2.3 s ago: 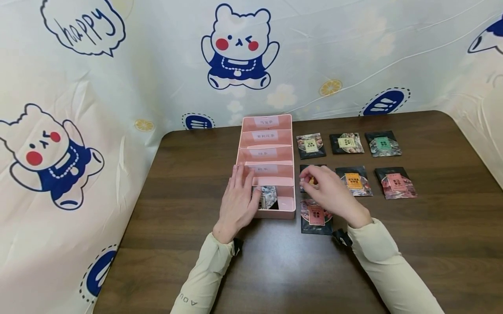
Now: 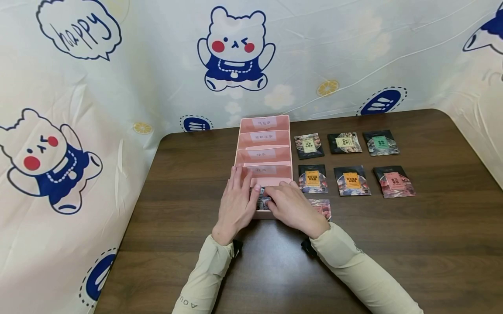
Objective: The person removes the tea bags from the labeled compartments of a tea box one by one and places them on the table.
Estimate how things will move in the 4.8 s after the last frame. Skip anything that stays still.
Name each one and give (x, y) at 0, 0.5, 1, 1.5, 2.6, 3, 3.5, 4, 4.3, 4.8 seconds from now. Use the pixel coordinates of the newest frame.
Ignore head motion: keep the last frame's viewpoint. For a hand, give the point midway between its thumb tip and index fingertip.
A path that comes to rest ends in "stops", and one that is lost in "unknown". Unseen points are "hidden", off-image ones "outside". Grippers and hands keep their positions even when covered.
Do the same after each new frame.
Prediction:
white and black tea bag: (265, 199) (265, 199) (265, 199) (268, 197) (274, 191) (276, 187) (280, 184) (288, 185) (296, 186) (310, 187)
right hand: (258, 201) (259, 201) (259, 202) (266, 197) (277, 183) (280, 177) (285, 174) (293, 172) (300, 172) (314, 173)

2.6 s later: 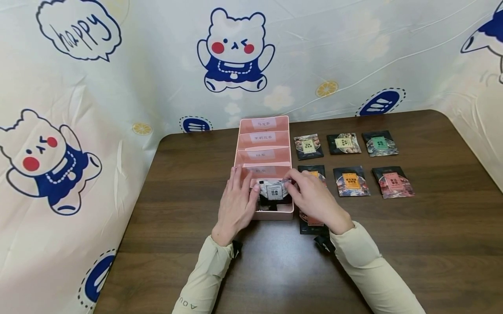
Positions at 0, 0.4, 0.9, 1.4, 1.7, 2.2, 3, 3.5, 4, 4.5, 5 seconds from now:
white and black tea bag: (273, 192) (276, 188) (280, 185) (288, 186) (297, 186) (311, 188) (335, 191) (352, 195) (366, 200) (375, 206) (366, 210)
right hand: (277, 184) (280, 178) (285, 174) (292, 173) (299, 173) (314, 174) (337, 177) (354, 179) (371, 185) (378, 192) (368, 199)

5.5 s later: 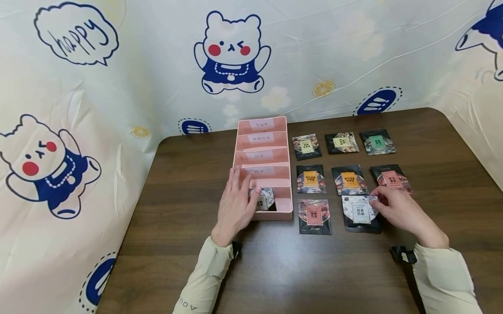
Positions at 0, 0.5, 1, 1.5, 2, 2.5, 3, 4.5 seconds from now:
right hand: (363, 201) (362, 203) (362, 203) (363, 201) (358, 198) (317, 185) (278, 190) (261, 198)

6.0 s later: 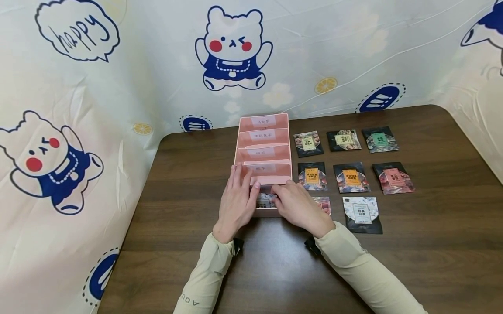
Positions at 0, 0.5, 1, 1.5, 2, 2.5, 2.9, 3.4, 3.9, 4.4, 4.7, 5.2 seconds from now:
white and black tea bag: (266, 198) (268, 198) (271, 195) (272, 193) (273, 190) (276, 185) (282, 184) (293, 188) (316, 187) (344, 190) (360, 190) (390, 199)
right hand: (266, 199) (268, 195) (271, 191) (274, 187) (277, 180) (281, 174) (287, 172) (297, 173) (321, 173) (349, 176) (367, 176) (396, 188)

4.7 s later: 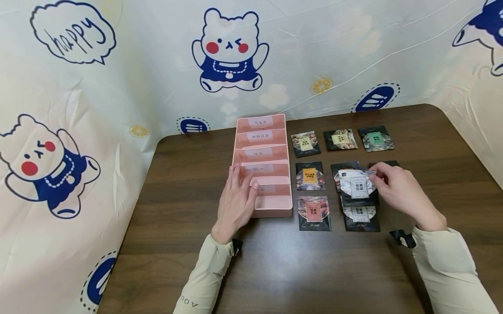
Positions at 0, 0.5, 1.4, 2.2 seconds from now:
white and black tea bag: (358, 188) (387, 197) (409, 216) (408, 216)
right hand: (364, 175) (393, 186) (413, 204) (414, 203)

